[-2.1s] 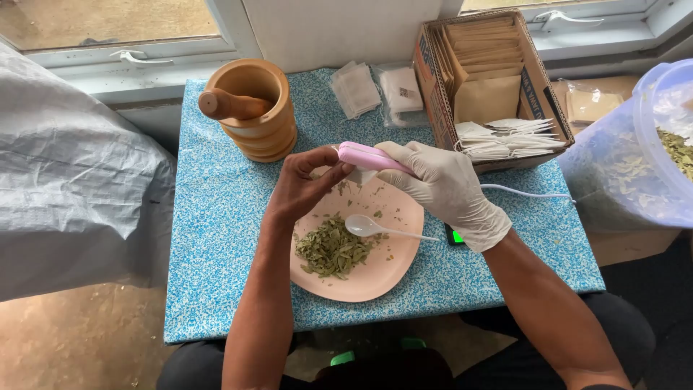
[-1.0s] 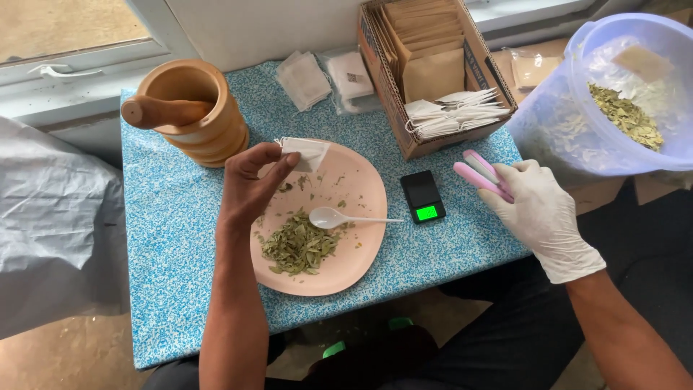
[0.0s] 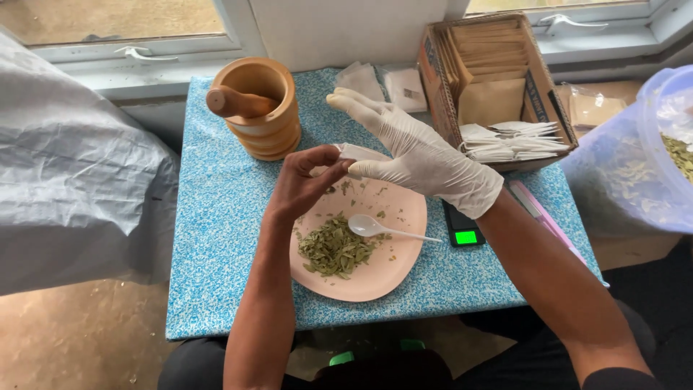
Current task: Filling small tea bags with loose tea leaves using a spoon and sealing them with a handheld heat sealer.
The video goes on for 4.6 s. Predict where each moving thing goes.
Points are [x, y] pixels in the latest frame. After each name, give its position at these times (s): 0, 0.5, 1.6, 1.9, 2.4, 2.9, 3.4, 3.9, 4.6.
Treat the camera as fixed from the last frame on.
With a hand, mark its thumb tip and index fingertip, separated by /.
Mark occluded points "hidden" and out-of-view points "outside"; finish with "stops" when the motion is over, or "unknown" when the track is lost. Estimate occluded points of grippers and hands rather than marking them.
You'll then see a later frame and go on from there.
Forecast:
small white tea bag: [361, 155] [352, 161] [438, 117] [506, 88] [514, 125] hidden hidden hidden hidden
left hand: [351, 165]/[351, 170] [352, 162]/[353, 159] [340, 154]/[348, 153] [342, 155]/[348, 154] [341, 154]/[349, 154] [328, 154]/[333, 151] [314, 160]/[319, 154] [295, 167]/[310, 153] [289, 169]/[309, 152]
right hand: [347, 165]/[331, 101] [352, 157]/[327, 107] [450, 105]/[436, 104] [524, 77]/[509, 83] [521, 108]/[521, 111] [494, 122]/[502, 128] [430, 155]/[425, 148] [372, 236]/[384, 221] [382, 227]/[389, 213]

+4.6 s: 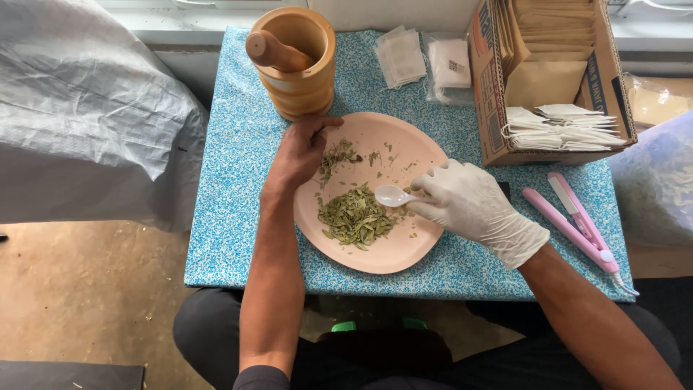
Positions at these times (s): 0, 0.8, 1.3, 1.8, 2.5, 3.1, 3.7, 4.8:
small white tea bag: hidden hidden hidden [410, 57] [375, 132] [371, 132] [373, 147] [379, 151]
left hand: [320, 133]/[343, 117] [322, 122]/[329, 111] [325, 112]/[334, 102] [330, 116]/[338, 105] [372, 132]/[362, 91] [364, 123]/[372, 102] [367, 128]/[384, 103] [393, 181]/[398, 134]
right hand: [410, 204]/[419, 191] [425, 72]/[424, 79] [422, 67]/[422, 75] [416, 53]/[414, 56] [379, 135]/[373, 95] [403, 120]/[397, 106] [386, 143]/[382, 129] [395, 143]/[389, 146]

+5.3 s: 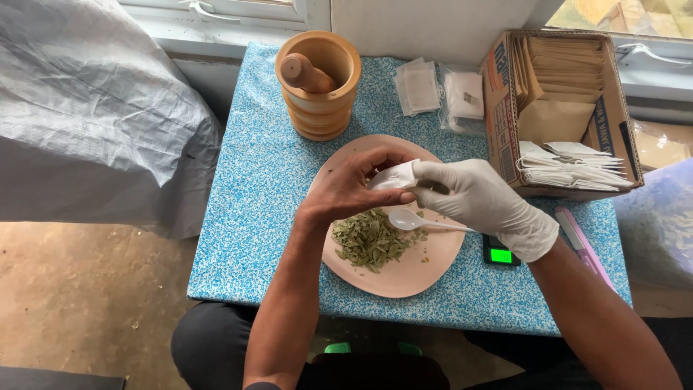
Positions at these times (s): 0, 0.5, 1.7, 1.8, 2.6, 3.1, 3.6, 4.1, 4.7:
small white tea bag: [394, 177] [399, 180] [397, 172] [391, 164] [362, 153] [361, 154] [367, 158] [375, 167] [382, 187]
white plastic spoon: [422, 222] [422, 222] [422, 222] [422, 222] [426, 201] [449, 232] [424, 249] [427, 230] [455, 196]
left hand: [416, 204]/[417, 163] [411, 204]/[416, 159] [402, 198]/[406, 167] [395, 190]/[397, 159] [369, 176]/[365, 144] [366, 172]/[365, 146] [376, 175]/[373, 149] [380, 188]/[380, 157] [387, 207]/[396, 175]
right hand: [415, 189]/[400, 176] [412, 181]/[407, 185] [415, 177]/[411, 162] [434, 172]/[434, 166] [441, 203]/[438, 202] [469, 233]/[464, 226] [432, 242]/[440, 245] [442, 226]/[433, 227] [474, 203]/[456, 188]

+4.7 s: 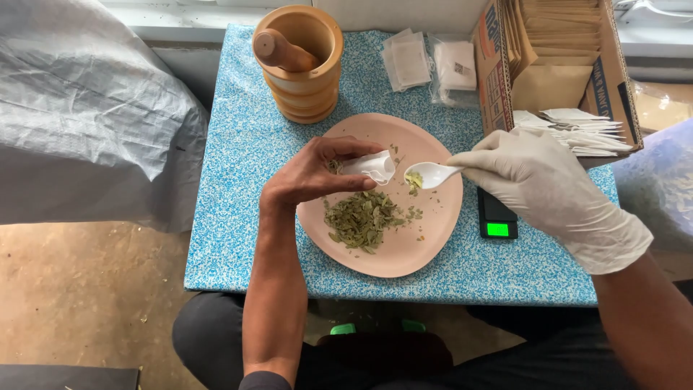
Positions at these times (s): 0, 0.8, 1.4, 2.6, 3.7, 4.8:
small white tea bag: [369, 167] [372, 162] [371, 157] [357, 152] [374, 174] [351, 137]
white plastic spoon: [444, 171] [405, 150] [411, 140] [406, 188] [390, 149] [358, 228]
left hand: [374, 187]/[383, 154] [376, 180]/[384, 157] [371, 175]/[379, 149] [354, 173]/[363, 139] [357, 170]/[378, 160] [337, 131]/[336, 126]
right hand: [465, 178]/[446, 163] [454, 132]/[440, 149] [451, 122]/[444, 131] [419, 184]/[407, 183] [436, 122]/[431, 152] [374, 225]/[368, 219]

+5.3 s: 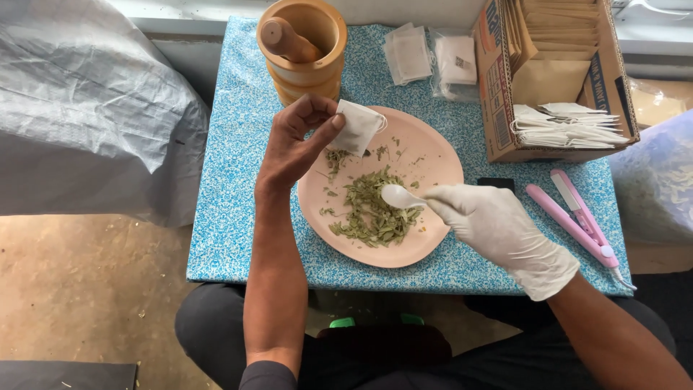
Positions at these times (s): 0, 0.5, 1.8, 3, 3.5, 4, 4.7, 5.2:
small white tea bag: [356, 127] [352, 121] [355, 129] [404, 156] [391, 145] [363, 145] [365, 175] [368, 177]
white plastic spoon: [413, 200] [381, 160] [473, 111] [415, 126] [425, 123] [444, 166] [431, 171] [433, 181]
left hand: [343, 120]/[342, 117] [336, 116]/[334, 112] [350, 115]/[348, 100] [417, 186]/[412, 137] [400, 164]/[405, 134] [373, 164]/[377, 119] [368, 191]/[382, 151] [374, 196]/[385, 154]
right hand: [434, 196]/[422, 193] [405, 149]/[392, 149] [494, 124]/[486, 113] [413, 136]/[414, 154] [430, 124]/[425, 139] [463, 176]/[458, 168] [449, 166]/[448, 169] [452, 173]/[441, 169]

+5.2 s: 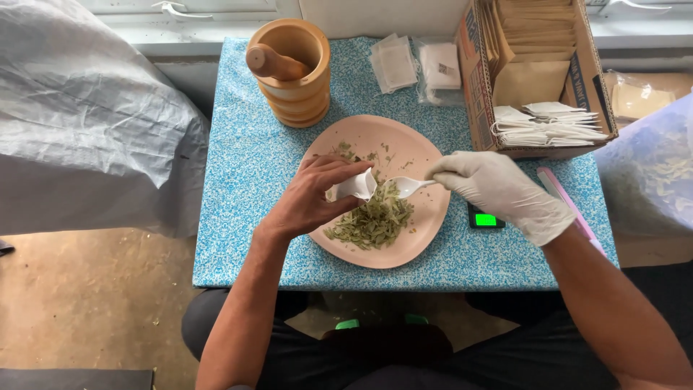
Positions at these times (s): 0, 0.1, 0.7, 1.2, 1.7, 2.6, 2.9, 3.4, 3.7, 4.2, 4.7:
small white tea bag: [355, 185] [355, 186] [358, 187] [352, 178] [341, 169] [343, 182] [344, 187] [349, 195] [349, 192] [329, 169] [328, 196]
white plastic spoon: [418, 185] [423, 178] [402, 170] [392, 155] [407, 164] [404, 193] [415, 183] [398, 177] [381, 176] [438, 215] [419, 218]
left hand: [362, 202]/[370, 162] [362, 202]/[369, 163] [369, 202]/[376, 158] [358, 192]/[366, 149] [353, 186]/[355, 143] [351, 199]/[360, 152] [352, 204]/[364, 160] [359, 213]/[372, 165] [359, 208]/[370, 162] [345, 186]/[347, 141] [323, 146]/[333, 121]
right hand: [435, 177]/[425, 173] [445, 170]/[432, 167] [416, 156]/[413, 157] [426, 143]/[430, 156] [430, 160]/[422, 160] [420, 183]/[405, 182] [437, 173]/[420, 173] [418, 167]/[404, 167] [429, 166]/[418, 175] [453, 209]/[451, 208] [437, 206]/[428, 202]

